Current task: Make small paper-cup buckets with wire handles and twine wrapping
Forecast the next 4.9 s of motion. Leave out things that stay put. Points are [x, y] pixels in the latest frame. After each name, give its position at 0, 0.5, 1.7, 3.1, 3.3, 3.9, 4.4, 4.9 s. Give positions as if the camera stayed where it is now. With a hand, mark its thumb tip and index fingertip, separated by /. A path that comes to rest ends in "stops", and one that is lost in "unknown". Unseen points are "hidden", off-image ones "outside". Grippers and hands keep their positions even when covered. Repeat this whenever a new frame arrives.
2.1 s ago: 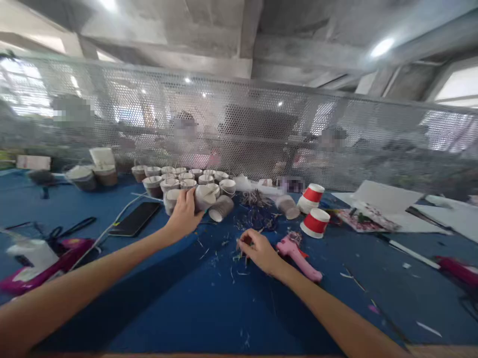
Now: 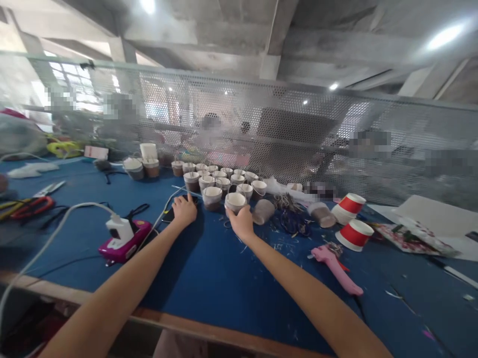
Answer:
left hand: [194, 203]/[188, 194] [213, 209]/[205, 188] [216, 200]/[200, 186] [222, 202]/[206, 185] [219, 201]/[204, 183] [214, 205]/[207, 191] [210, 204]/[201, 185] [214, 203]/[205, 186]

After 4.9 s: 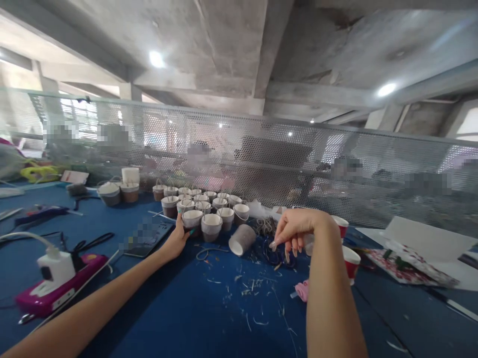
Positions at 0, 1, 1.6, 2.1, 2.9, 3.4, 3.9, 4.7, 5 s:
twine-wrapped paper-cup bucket: [211, 227] [211, 227] [211, 227] [211, 227] [202, 201] [236, 173] [236, 177] [202, 183] [203, 183]
twine-wrapped paper-cup bucket: [192, 221] [180, 203] [215, 182] [216, 186] stops
left hand: [190, 231]/[183, 211] [189, 210]/[177, 201] [216, 181]/[213, 178] [215, 180]/[210, 168] [208, 208]/[199, 192] [235, 180]/[233, 166] [237, 181]/[234, 169] [204, 180]/[201, 176] unknown
right hand: [273, 245]/[277, 248] [290, 244]/[294, 246] [296, 237]/[304, 246] [303, 235]/[307, 246] [314, 230]/[316, 244] [297, 225]/[303, 235] [294, 222]/[296, 230] [288, 220]/[290, 227] [286, 219]/[287, 226]

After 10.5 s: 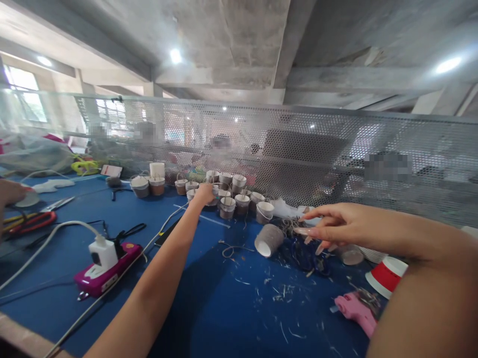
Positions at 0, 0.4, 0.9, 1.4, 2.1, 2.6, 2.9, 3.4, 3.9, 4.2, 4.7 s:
twine-wrapped paper-cup bucket: [213, 196] [226, 163] [239, 182] [239, 181] [243, 174] [265, 175] [266, 169] [260, 168] [266, 170] [271, 182] [281, 175]
short white cord piece: hidden hidden hidden hidden [251, 164] [277, 166] [276, 160] [293, 141] [341, 188] [299, 218] [305, 225]
left hand: [217, 191]/[214, 186] [228, 171]/[227, 158] [239, 188]/[239, 180] [237, 191]/[235, 171] [241, 184]/[238, 164] [261, 188]/[268, 165] [265, 185]/[267, 157] [263, 179]/[262, 154] [265, 176]/[271, 154] [267, 188]/[279, 169] [277, 175]/[293, 157]
right hand: [307, 233]/[296, 221] [307, 231]/[298, 220] [301, 226]/[301, 221] [278, 224]/[295, 234] [271, 199]/[282, 206] [262, 186]/[270, 192] [273, 187]/[270, 192] [292, 167]/[283, 177] [310, 194]/[312, 204] [294, 203]/[300, 207] [276, 196]/[286, 144]

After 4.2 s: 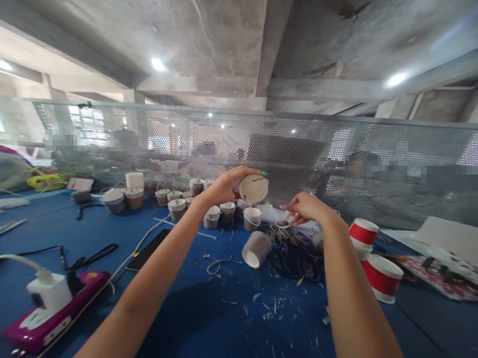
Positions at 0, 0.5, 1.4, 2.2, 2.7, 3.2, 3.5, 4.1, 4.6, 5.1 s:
twine-wrapped paper-cup bucket: [253, 188] [260, 181] [242, 161] [256, 175] [255, 176] [228, 218] [224, 242] [234, 278] [239, 269] [245, 274]
twine-wrapped paper cup without handle: [256, 249] [256, 249] [256, 249] [256, 249] [256, 249] [256, 249] [261, 251] [240, 240] stops
short white cord piece: [284, 223] [291, 231] stops
left hand: [249, 195]/[260, 174] [256, 181]/[269, 162] [247, 172]/[237, 140] [251, 178]/[256, 156] [253, 181]/[254, 157] [227, 227]/[225, 209] [216, 247]/[225, 232] [229, 281]/[235, 249] [227, 273]/[241, 248] [250, 304]/[240, 240]
right hand: [278, 208]/[284, 211] [257, 204]/[262, 149] [259, 182]/[258, 167] [258, 190]/[248, 171] [258, 189]/[247, 179] [256, 242]/[251, 223] [259, 259]/[261, 265] [236, 291]/[236, 251] [229, 285]/[251, 259] [236, 306]/[252, 263]

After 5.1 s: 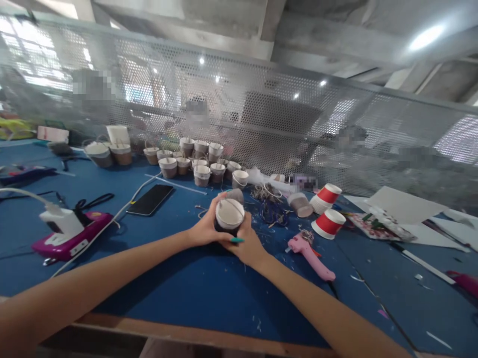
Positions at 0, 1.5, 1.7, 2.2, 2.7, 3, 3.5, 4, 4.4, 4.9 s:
twine-wrapped paper-cup bucket: [229, 217] [232, 211] [232, 212] [233, 212] [234, 215] [233, 215] [235, 217] [238, 233] stops
left hand: [231, 235]/[227, 192] [225, 227]/[235, 197] [229, 227]/[236, 199] [229, 222]/[236, 197] [239, 226]/[238, 196] [240, 222]/[236, 196] [240, 230]/[238, 198] [235, 201]/[238, 214] [236, 205]/[230, 218] [238, 211]/[241, 218]
right hand: [220, 237]/[236, 210] [242, 221]/[240, 227] [242, 221]/[241, 228] [244, 219]/[242, 227] [256, 206]/[253, 213] [252, 208]/[249, 215] [257, 206]/[256, 214] [254, 206]/[253, 215] [252, 210]/[251, 219] [253, 210]/[252, 219]

